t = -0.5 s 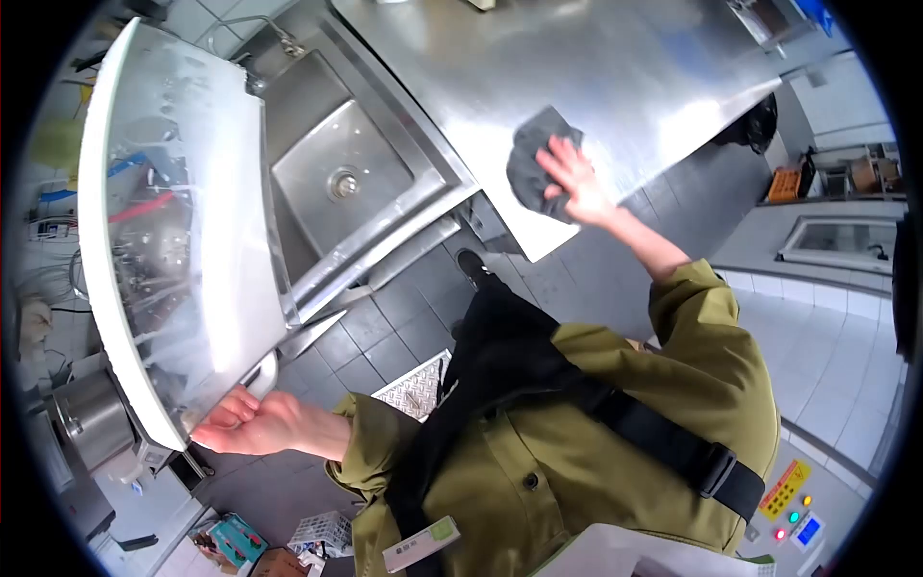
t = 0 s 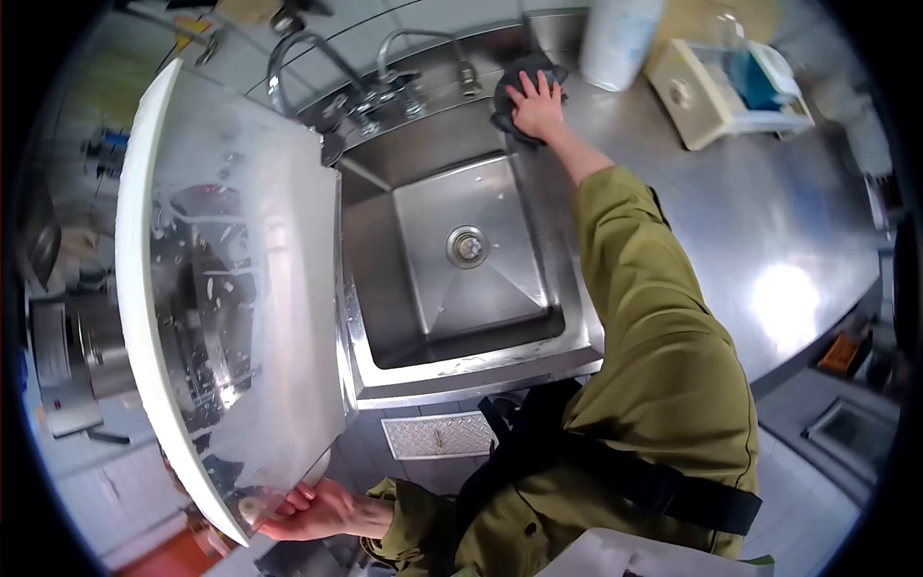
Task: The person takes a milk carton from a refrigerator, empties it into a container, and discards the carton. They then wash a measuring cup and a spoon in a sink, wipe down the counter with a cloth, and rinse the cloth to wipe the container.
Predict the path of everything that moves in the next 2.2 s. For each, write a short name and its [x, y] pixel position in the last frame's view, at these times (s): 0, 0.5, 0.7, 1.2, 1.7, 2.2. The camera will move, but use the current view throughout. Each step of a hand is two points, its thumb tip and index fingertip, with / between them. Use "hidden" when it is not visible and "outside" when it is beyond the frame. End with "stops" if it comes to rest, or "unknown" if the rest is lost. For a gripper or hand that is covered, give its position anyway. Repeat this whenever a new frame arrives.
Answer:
clear plastic container with white rim: [234, 296] [199, 378] [187, 443] [202, 547] [181, 547] [164, 530]
dark gray cloth: [526, 98] [537, 187] [482, 116] hidden hidden hidden
left hand: [248, 521]/[273, 508] [241, 537]/[243, 522] [246, 565]/[247, 553] outside outside/[211, 573] [177, 543]/[179, 539]
right hand: [515, 112]/[512, 89] [553, 196]/[532, 175] [473, 139]/[477, 105] [256, 463]/[240, 443] [174, 490]/[182, 491] [163, 513]/[171, 522]

